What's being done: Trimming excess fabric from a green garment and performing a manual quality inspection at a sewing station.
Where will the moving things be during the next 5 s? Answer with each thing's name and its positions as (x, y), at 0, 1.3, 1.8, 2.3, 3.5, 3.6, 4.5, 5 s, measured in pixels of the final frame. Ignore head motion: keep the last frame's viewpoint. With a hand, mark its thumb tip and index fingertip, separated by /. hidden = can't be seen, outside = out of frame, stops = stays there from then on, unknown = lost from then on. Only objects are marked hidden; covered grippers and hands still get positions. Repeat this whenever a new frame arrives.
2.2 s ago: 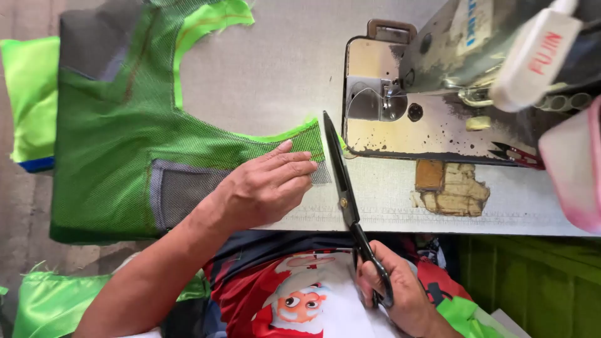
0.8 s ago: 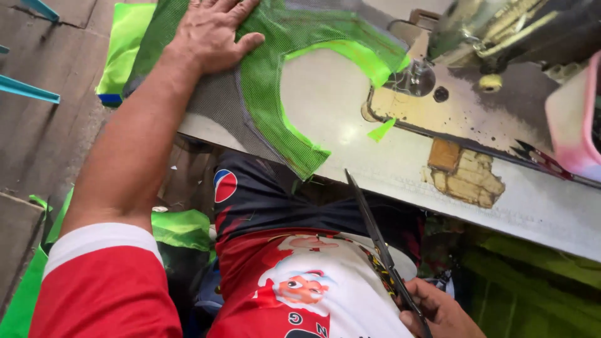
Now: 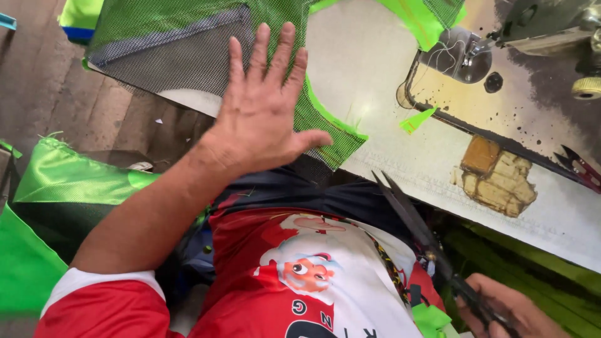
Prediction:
black tailor scissors: (434, 255) (452, 209) (440, 212) (430, 211) (394, 211) (392, 212) (383, 216) (381, 224)
green mesh garment: (235, 33) (240, 77) (239, 72) (240, 65) (235, 47) (237, 45) (226, 40) (224, 46)
left hand: (334, 140)/(306, 48) (330, 162)/(312, 66) (333, 161)/(312, 66) (331, 164)/(312, 66) (330, 164)/(309, 63) (332, 166)/(310, 64) (313, 124)/(301, 26) (309, 135)/(298, 31)
right hand: (482, 318)/(459, 318) (493, 251)/(491, 245) (479, 256)/(484, 259) (467, 256)/(474, 260) (424, 261)/(426, 268) (424, 261)/(425, 270) (411, 266)/(405, 272) (404, 271)/(404, 277)

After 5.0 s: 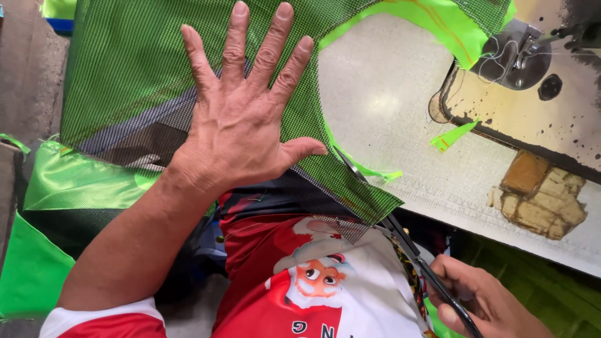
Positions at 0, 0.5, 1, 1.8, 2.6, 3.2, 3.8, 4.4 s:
black tailor scissors: (406, 244) (398, 250) (393, 254) (390, 262) (381, 263) (372, 246) (361, 231) (362, 232)
green mesh garment: (225, 61) (223, 67) (220, 76) (220, 80) (216, 90) (214, 95) stops
left hand: (327, 158)/(314, 38) (329, 163)/(308, 48) (339, 174)/(297, 70) (311, 160)/(287, 55) (314, 172)/(282, 71) (318, 174)/(279, 76) (319, 182)/(277, 83) (299, 150)/(304, 40)
right hand: (432, 302)/(430, 302) (419, 310)/(418, 305) (409, 320)/(415, 313) (399, 316)/(402, 309) (387, 313)/(396, 307) (378, 308)/(368, 277) (375, 305)/(358, 257) (372, 304)/(372, 300)

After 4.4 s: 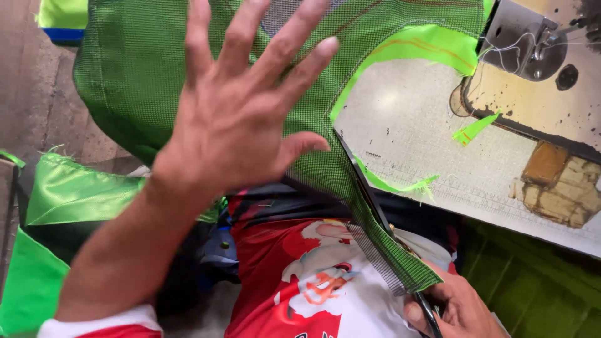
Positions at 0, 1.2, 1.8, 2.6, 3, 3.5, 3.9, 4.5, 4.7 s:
black tailor scissors: (387, 230) (395, 234) (396, 240) (391, 245) (390, 243) (385, 238) stops
green mesh garment: (244, 99) (235, 106) (239, 110) (268, 132) (270, 140) (294, 155) (297, 158) (298, 159) (298, 164)
left hand: (328, 150)/(334, 40) (350, 162)/(313, 64) (337, 154)/(342, 60) (346, 163)/(328, 77) (353, 176)/(332, 91) (338, 138)/(333, 34) (344, 153)/(330, 55) (345, 160)/(323, 66) (348, 172)/(326, 79)
right hand: (405, 302)/(401, 298) (443, 302)/(394, 267) (418, 300)/(408, 298) (402, 302)/(403, 301) (404, 303)/(401, 300) (402, 302)/(401, 297) (395, 302)/(400, 294) stops

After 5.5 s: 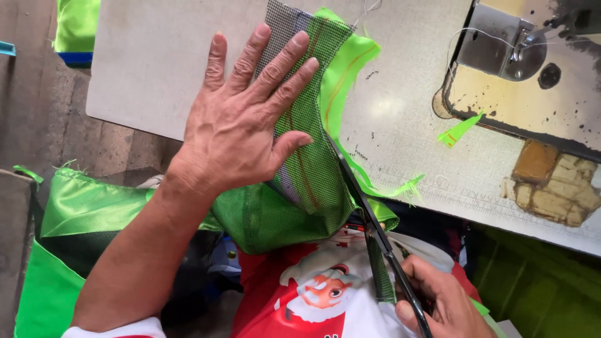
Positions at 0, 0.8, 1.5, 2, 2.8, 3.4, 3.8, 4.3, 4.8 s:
green mesh garment: (286, 178) (293, 182) (296, 193) (295, 194) (301, 197) (282, 196) (281, 197) (273, 196) (266, 196)
left hand: (316, 143)/(317, 61) (329, 162)/(314, 88) (328, 157)/(317, 81) (334, 160)/(311, 91) (309, 157)/(300, 115) (312, 175)/(304, 133) (310, 179)/(306, 137) (315, 186)/(311, 149) (316, 170)/(314, 151)
right hand: (396, 300)/(407, 298) (391, 299)/(397, 295) (391, 300)/(398, 295) (390, 302)/(397, 301) (393, 304)/(400, 303) (400, 309)/(405, 304) (388, 302)/(400, 302) (382, 303)/(391, 299) (380, 303)/(389, 299)

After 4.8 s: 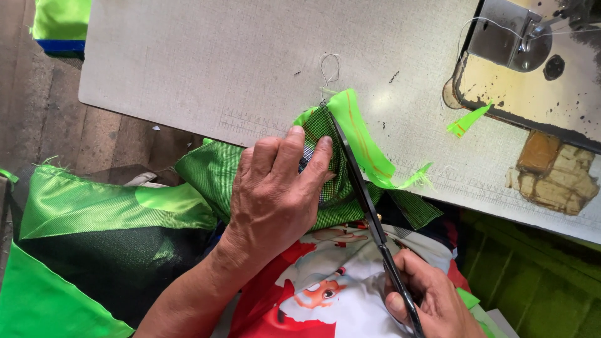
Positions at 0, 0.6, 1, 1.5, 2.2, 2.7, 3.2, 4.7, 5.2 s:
black tailor scissors: (375, 228) (372, 222) (371, 221) (392, 221) (433, 211) (435, 207) (462, 205) (438, 208) (427, 198)
green mesh garment: (277, 188) (275, 186) (275, 184) (272, 184) (281, 189) (269, 177) (270, 178) (269, 171) (270, 170)
left hand: (329, 161)/(327, 141) (329, 166)/(327, 144) (327, 165)/(326, 146) (296, 163)/(323, 135) (309, 172)/(327, 164) (312, 165)/(333, 159) (313, 162)/(338, 149) (316, 163)/(336, 153) (317, 162)/(336, 154)
right hand: (390, 295)/(396, 291) (385, 284)/(390, 283) (384, 283)/(392, 285) (428, 287)/(404, 284) (499, 272)/(490, 275) (486, 262)/(491, 268) (529, 264)/(516, 277) (472, 264)/(480, 262) (464, 256)/(471, 262)

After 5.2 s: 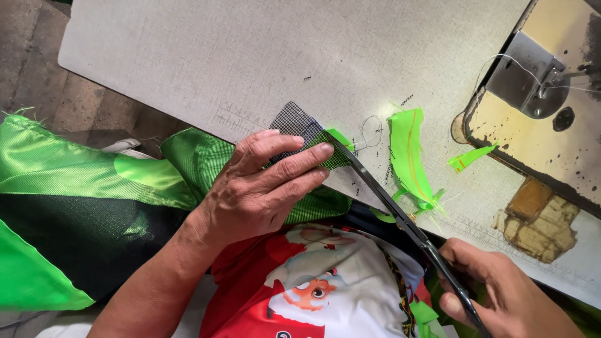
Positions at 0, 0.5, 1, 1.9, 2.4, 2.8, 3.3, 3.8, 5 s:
black tailor scissors: (408, 225) (412, 225) (420, 227) (413, 220) (400, 216) (410, 214) (592, 242) outside hidden
green mesh garment: (254, 178) (249, 179) (247, 178) (240, 179) (246, 187) (267, 201) (307, 229) (298, 265) outside
left hand: (305, 179)/(326, 173) (298, 184)/(327, 176) (315, 176)/(326, 175) (313, 181)/(324, 181) (302, 179)/(321, 184) (300, 214)/(314, 189) (333, 179)/(345, 171) (299, 212)/(296, 219) outside/(309, 287)
right hand: (434, 291)/(439, 296) (432, 290)/(443, 294) (446, 288)/(462, 292) (446, 286)/(453, 287) (435, 289)/(441, 288) (449, 299)/(452, 300) (575, 294)/(581, 295) (596, 252)/outside unknown

